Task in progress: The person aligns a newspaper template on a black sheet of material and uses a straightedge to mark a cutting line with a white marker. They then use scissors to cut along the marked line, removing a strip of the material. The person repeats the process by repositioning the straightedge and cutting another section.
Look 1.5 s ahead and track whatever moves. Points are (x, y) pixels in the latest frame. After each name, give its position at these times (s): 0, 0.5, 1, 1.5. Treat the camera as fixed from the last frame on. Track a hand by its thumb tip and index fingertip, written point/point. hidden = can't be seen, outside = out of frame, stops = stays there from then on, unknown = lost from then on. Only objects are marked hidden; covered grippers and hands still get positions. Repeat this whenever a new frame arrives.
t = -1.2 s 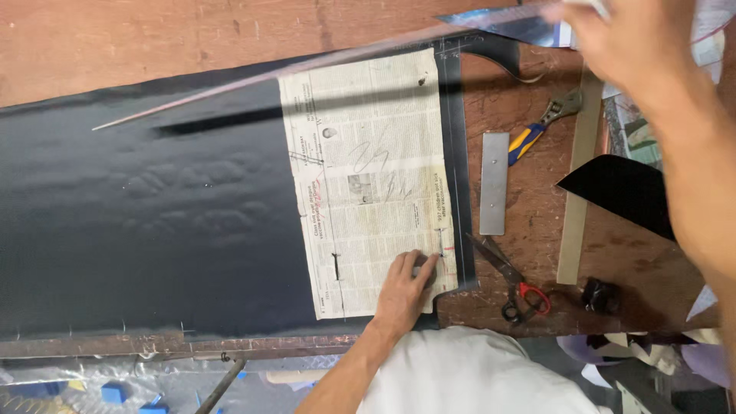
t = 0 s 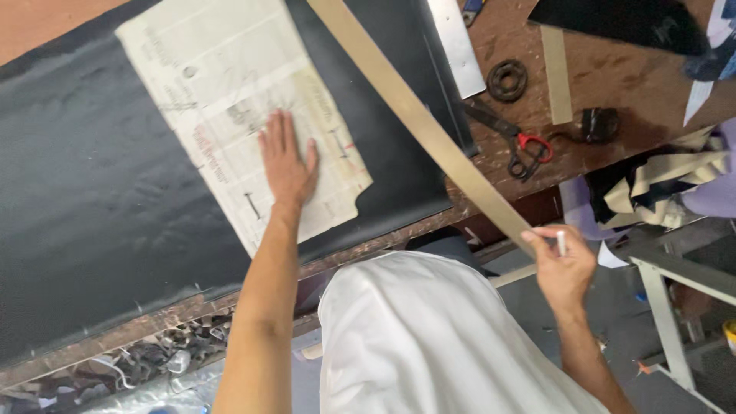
newspaper template: (244, 121) (154, 145) stops
long tan straightedge: (397, 98) (306, 130) (294, 131) (304, 140)
white marker: (561, 243) (399, 248) (367, 273) (365, 271)
left hand: (311, 143)/(284, 113) (241, 147)/(206, 119) (297, 112)/(256, 59) (301, 140)/(265, 59)
right hand: (526, 234)/(536, 231) (378, 250)/(382, 248) (348, 281)/(370, 249) (350, 278)/(369, 250)

